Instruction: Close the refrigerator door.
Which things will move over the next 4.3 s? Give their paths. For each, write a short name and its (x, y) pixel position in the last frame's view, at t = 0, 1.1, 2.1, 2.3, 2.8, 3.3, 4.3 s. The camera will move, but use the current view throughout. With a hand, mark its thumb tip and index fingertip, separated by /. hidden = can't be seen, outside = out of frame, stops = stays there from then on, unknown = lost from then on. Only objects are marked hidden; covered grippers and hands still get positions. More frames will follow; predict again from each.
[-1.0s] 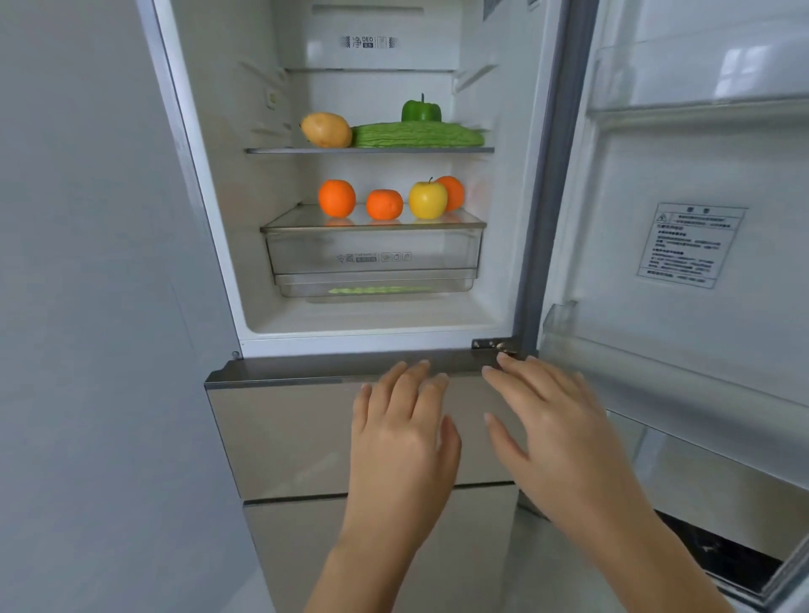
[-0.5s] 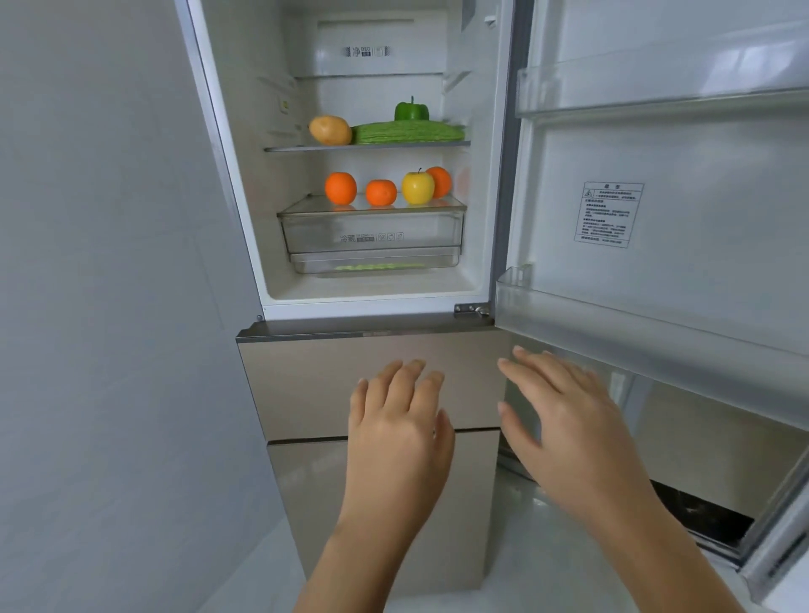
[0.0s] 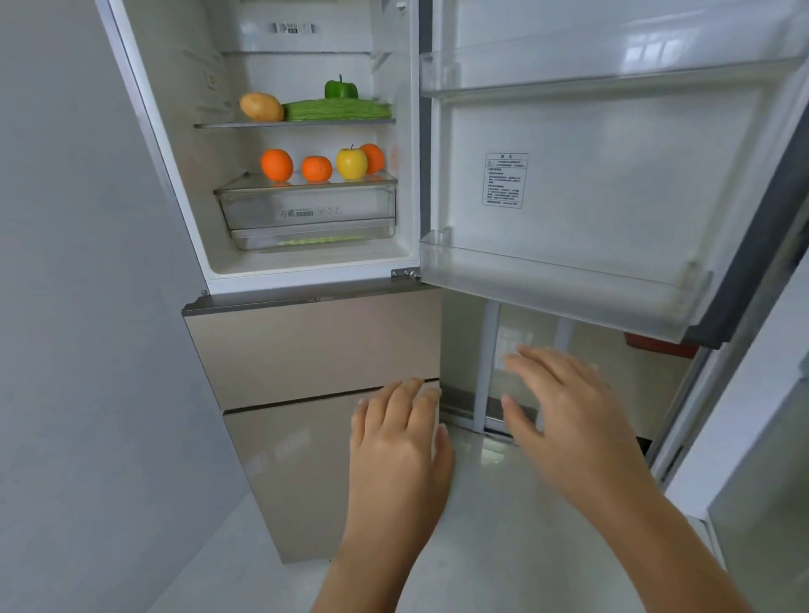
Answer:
upper refrigerator door: (600, 158) (600, 158) (600, 158) (600, 158) (454, 152) (385, 175) (321, 183)
left hand: (435, 427)/(434, 394) (714, 315)/(706, 286) (635, 368)/(617, 322) (587, 378)/(566, 334) (437, 397)/(405, 355) (298, 447)/(273, 397) (89, 392)/(76, 360)
right hand: (508, 402)/(511, 362) (739, 313)/(750, 276) (702, 382)/(670, 341) (667, 410)/(632, 360) (536, 444)/(503, 386) (387, 451)/(367, 390) (135, 376)/(123, 358)

